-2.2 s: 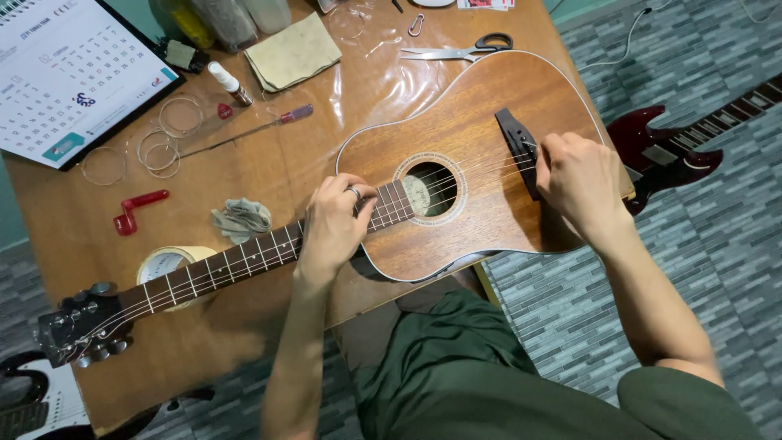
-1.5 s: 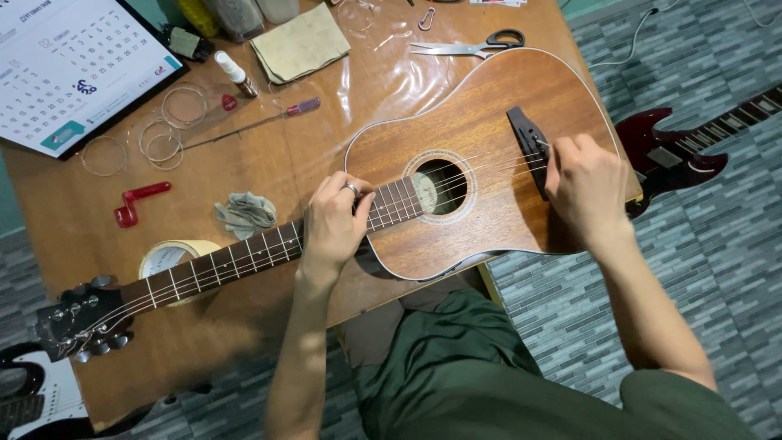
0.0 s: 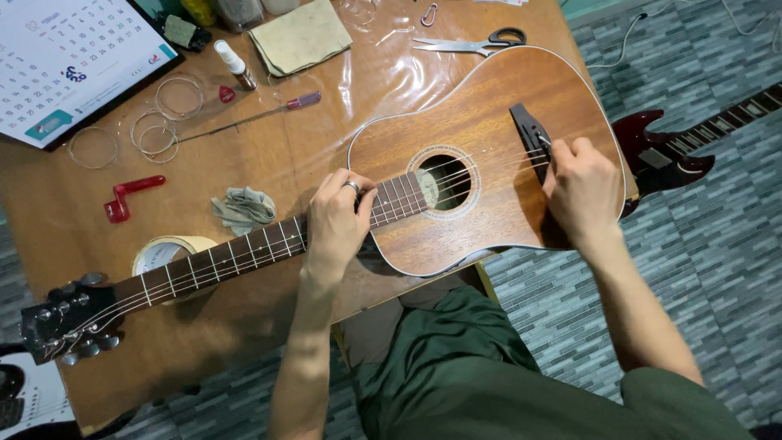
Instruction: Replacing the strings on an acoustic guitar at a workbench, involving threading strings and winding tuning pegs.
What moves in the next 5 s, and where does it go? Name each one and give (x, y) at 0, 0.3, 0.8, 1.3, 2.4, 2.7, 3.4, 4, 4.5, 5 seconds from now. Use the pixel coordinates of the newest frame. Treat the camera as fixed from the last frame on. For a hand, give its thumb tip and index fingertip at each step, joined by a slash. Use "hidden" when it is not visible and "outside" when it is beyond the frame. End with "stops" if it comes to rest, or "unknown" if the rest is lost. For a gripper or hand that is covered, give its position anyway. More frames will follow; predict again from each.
small green-handled screwdriver: (546, 142) (545, 140) (489, 95) (546, 139) (312, 106) stops
thin metal guitar string: (395, 197) (395, 197) (395, 197) (395, 197) (279, 230) (247, 245) (232, 246) (92, 277) (206, 248) (199, 246)
left hand: (374, 191)/(371, 191) (374, 190)/(371, 191) (375, 190)/(372, 189) (373, 192)/(367, 190) (160, 257)/(157, 246) (110, 289)/(108, 286) (59, 294)/(66, 289) (41, 282)/(45, 293) (53, 278)/(62, 287) (49, 283)/(45, 287)
right hand: (557, 163)/(561, 163) (555, 156)/(552, 153) (506, 110)/(494, 93) (538, 133)/(542, 135) (196, 230)/(195, 225) (127, 274)/(124, 266) (97, 289)/(96, 296) (94, 293)/(95, 297) (63, 290)/(69, 292) (53, 294)/(63, 295)

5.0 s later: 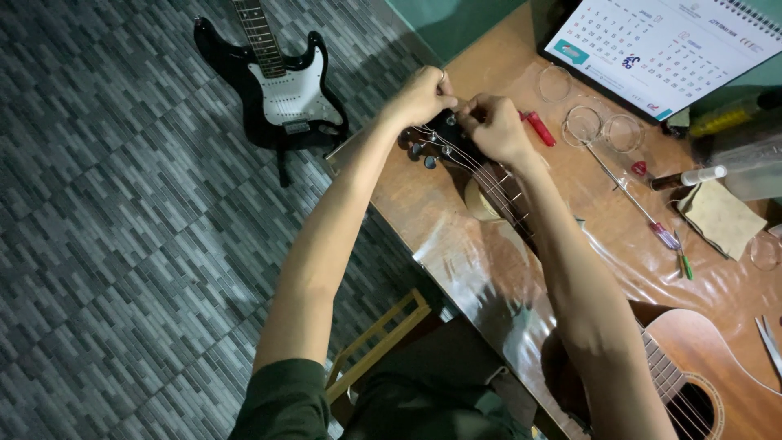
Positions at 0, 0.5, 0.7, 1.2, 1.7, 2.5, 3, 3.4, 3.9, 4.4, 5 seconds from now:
thin metal guitar string: (513, 199) (533, 219) (541, 229) (542, 229) (540, 226) (547, 230) (545, 226) (546, 228) (542, 224) stops
left hand: (455, 101)/(450, 99) (452, 111)/(458, 108) (457, 125)/(459, 120) (462, 124)/(455, 127) (451, 116)/(457, 117) (469, 110)/(464, 113) (433, 117)/(435, 115) (451, 118)/(453, 120) (460, 104)/(459, 107) (457, 103)/(455, 104) (456, 102)/(454, 104)
right hand: (460, 114)/(461, 120) (485, 114)/(459, 100) (467, 122)/(462, 121) (470, 127)/(467, 127) (469, 126)/(462, 124) (513, 82)/(495, 77) (463, 122)/(460, 112) (457, 115)/(455, 113) (453, 116)/(449, 118) (458, 118)/(449, 112) (460, 119)/(452, 113)

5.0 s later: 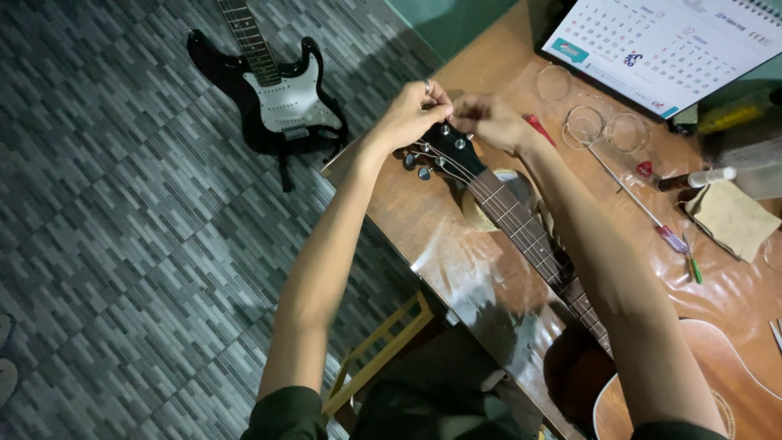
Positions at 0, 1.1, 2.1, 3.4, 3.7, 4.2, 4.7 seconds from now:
right hand: (456, 126)/(447, 119) (446, 118)/(468, 135) (454, 129)/(447, 125) (446, 116)/(447, 117) (452, 120)/(464, 134) (451, 121)/(447, 121) (450, 125)/(448, 115)

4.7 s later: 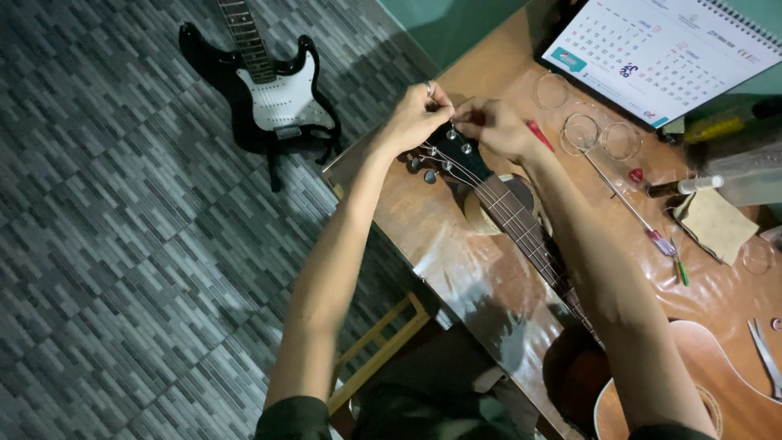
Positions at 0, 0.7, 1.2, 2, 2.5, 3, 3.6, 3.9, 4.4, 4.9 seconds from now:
thin metal guitar string: (536, 232) (544, 238) (540, 232) (550, 240) (561, 259) outside outside outside outside outside
left hand: (455, 111)/(451, 106) (451, 109)/(448, 113) (453, 110)/(449, 111) (462, 134)/(473, 104) (558, 261)/(562, 244) outside outside outside outside outside
right hand: (454, 128)/(453, 118) (449, 112)/(472, 144) (462, 122)/(457, 121) (496, 140)/(495, 138) (560, 274)/(568, 262) outside outside outside outside outside

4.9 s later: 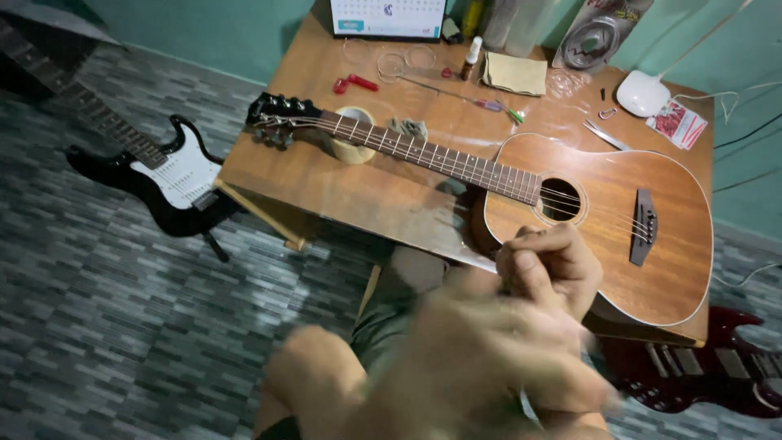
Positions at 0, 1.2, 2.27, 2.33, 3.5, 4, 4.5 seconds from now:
thin metal guitar string: (511, 254) (505, 241) (499, 254) (496, 252) (440, 178) (447, 152) (444, 154)
left hand: (468, 266)/(537, 247) (499, 240)/(503, 239) (495, 259)/(493, 251) (487, 247)/(485, 240) (279, 147)/(284, 137) (291, 108)/(291, 107) (281, 98)/(286, 102)
right hand: (521, 254)/(518, 251) (504, 243)/(508, 243) (502, 262)/(499, 258) (505, 258)/(501, 255) (328, 159)/(324, 139) (324, 120)/(319, 117) (312, 106)/(312, 109)

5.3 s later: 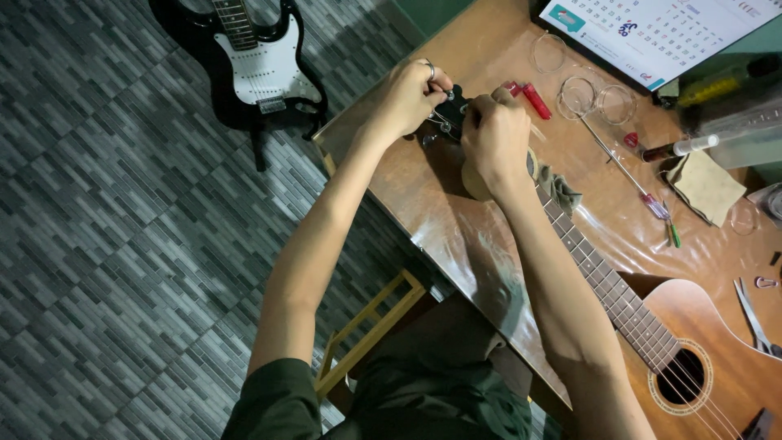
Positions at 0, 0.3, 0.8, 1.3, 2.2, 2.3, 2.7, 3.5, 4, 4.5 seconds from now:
thin metal guitar string: (589, 257) (588, 252) (597, 269) (588, 268) (580, 262) (575, 258) (576, 242) (607, 264) (589, 249) (581, 241)
right hand: (478, 110)/(475, 118) (476, 109)/(469, 111) (472, 129)/(462, 103) outside outside outside/(749, 439) (677, 313)/(662, 316) (512, 148)/(500, 146) (479, 122)/(478, 123) (473, 105)/(471, 109)

